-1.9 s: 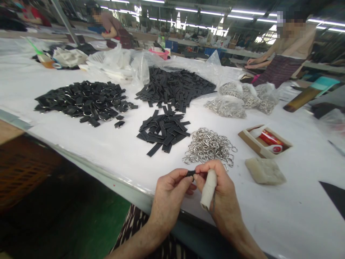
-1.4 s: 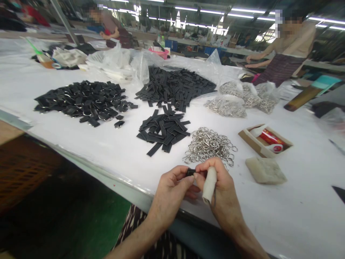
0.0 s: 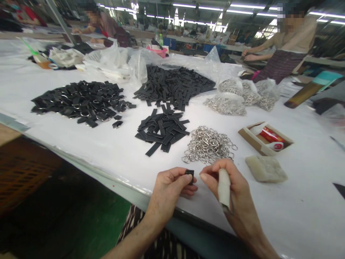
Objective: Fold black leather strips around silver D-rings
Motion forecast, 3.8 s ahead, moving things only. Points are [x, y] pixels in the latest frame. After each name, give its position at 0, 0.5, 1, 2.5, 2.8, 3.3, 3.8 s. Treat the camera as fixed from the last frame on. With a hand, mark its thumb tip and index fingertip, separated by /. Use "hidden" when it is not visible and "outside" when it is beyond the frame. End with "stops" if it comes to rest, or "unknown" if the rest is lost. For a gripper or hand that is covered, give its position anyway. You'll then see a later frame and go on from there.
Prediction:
awl with white wrapped handle: [224, 189] [282, 185] [343, 180] [257, 168] [251, 165] [280, 144] [266, 154]
folded black leather strip with D-ring: [189, 176] [193, 174] [199, 173] [205, 179] [206, 180] [204, 182] [201, 178]
left hand: [194, 175]/[196, 180] [199, 174]/[199, 179] [204, 176]/[202, 175] [209, 182]/[212, 185] [208, 183]/[212, 188] [208, 184]/[210, 192] [206, 178]/[204, 182]

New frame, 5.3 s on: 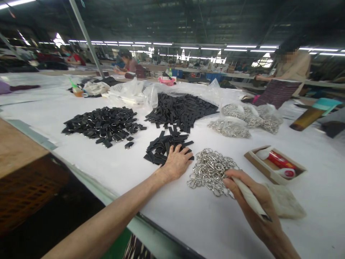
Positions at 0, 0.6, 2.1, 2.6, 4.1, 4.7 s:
awl with white wrapped handle: [249, 197] [231, 208] [238, 192] [233, 195] [217, 218] [225, 221]
black leather strip: hidden [187, 176] [199, 188] [207, 193] [200, 187] [200, 190]
silver D-ring: hidden hidden [213, 181] [211, 186] [199, 189] [203, 195]
left hand: [190, 161]/[193, 158] [180, 177]/[186, 173] [202, 190]/[203, 190] [212, 196]/[216, 204] [205, 199]/[208, 187] [206, 193]/[211, 201]
right hand: [225, 181]/[226, 177] [215, 190]/[210, 189] [220, 180]/[222, 178] [217, 183]/[219, 181] [213, 204]/[206, 211] [208, 200]/[210, 199]

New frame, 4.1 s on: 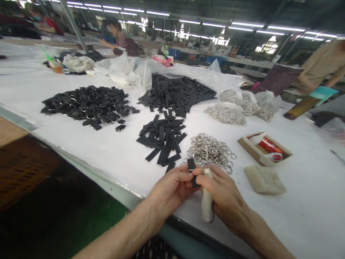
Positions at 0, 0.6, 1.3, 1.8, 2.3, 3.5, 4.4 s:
awl with white wrapped handle: [207, 196] [215, 197] [220, 183] [219, 185] [218, 184] [344, 206] [321, 192]
black leather strip: [192, 168] [192, 171] [195, 175] [196, 176] [197, 177] [198, 178] [209, 179]
silver D-ring: [191, 170] [195, 176] [197, 181] [197, 181] [198, 182] [200, 185] [211, 187]
left hand: [197, 179]/[200, 169] [198, 174]/[202, 181] [200, 180]/[206, 183] [200, 180]/[205, 187] [202, 181]/[205, 189] [201, 180]/[203, 189] [214, 183]/[216, 193]
right hand: [204, 183]/[196, 190] [199, 180]/[202, 179] [202, 176]/[208, 171] [202, 177]/[206, 173] [201, 177]/[206, 174] [305, 183]/[292, 183] [286, 173]/[290, 189]

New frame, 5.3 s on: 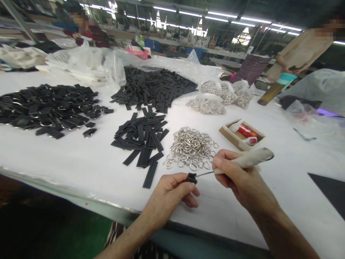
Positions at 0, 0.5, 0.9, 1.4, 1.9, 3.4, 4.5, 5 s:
awl with white wrapped handle: [241, 162] [232, 160] [246, 151] [248, 193] [240, 197] [207, 206] hidden hidden
black leather strip: [192, 178] [193, 182] [191, 181] [184, 175] [176, 181] hidden hidden hidden
silver D-ring: [193, 185] [194, 187] [193, 187] [186, 182] [179, 184] hidden hidden hidden
left hand: [194, 184]/[200, 192] [195, 184]/[200, 199] [196, 184]/[197, 197] [188, 179]/[190, 188] [179, 184]/[181, 197] unknown
right hand: [213, 158]/[225, 176] [205, 160]/[215, 175] [215, 150]/[225, 166] [213, 172]/[216, 171] [207, 176]/[210, 174] [187, 185]/[186, 181] unknown

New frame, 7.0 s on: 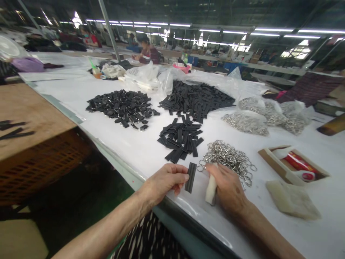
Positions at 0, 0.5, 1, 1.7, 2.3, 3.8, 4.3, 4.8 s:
awl with white wrapped handle: [212, 188] [230, 197] [233, 193] [229, 197] [218, 213] [231, 197] [229, 200] [231, 198]
black leather strip: [190, 177] [199, 179] [202, 188] [203, 189] [205, 179] [207, 179] [208, 182] [208, 182]
silver D-ring: [201, 167] [208, 174] [211, 174] [209, 182] [205, 178] [210, 184] [211, 187] [211, 187]
left hand: [192, 179]/[192, 180] [208, 190]/[207, 195] [210, 190]/[210, 194] [207, 191]/[212, 192] [209, 186]/[211, 177] [212, 183]/[217, 187] [213, 186]/[214, 197] [215, 186]/[221, 189]
right hand: [212, 171]/[205, 173] [216, 175]/[213, 174] [220, 173]/[214, 171] [220, 179]/[216, 183] [214, 191]/[208, 200] [216, 181]/[220, 183] stops

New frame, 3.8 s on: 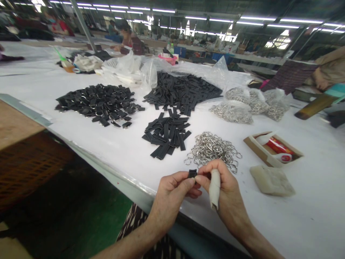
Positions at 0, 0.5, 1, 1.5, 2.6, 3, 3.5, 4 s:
awl with white wrapped handle: [215, 189] [214, 192] [215, 190] [213, 189] [276, 195] outside [344, 179] [334, 183]
black leather strip: [192, 173] [194, 176] [194, 176] [193, 176] [192, 177] [199, 176] [230, 177] [233, 179]
silver D-ring: [194, 178] [195, 181] [196, 181] [195, 181] [193, 184] [200, 184] [231, 185] [234, 188]
left hand: [196, 177]/[202, 180] [197, 180]/[198, 191] [200, 180]/[206, 181] [199, 179]/[201, 183] [198, 177]/[198, 181] [206, 178]/[205, 181] [238, 180]/[233, 183] [240, 183]/[236, 185]
right hand: [200, 175]/[204, 176] [202, 177]/[203, 177] [202, 176]/[204, 175] [201, 176]/[203, 176] [235, 177]/[230, 167] [297, 160]/[296, 172] [302, 162]/[312, 180] [297, 166]/[307, 183]

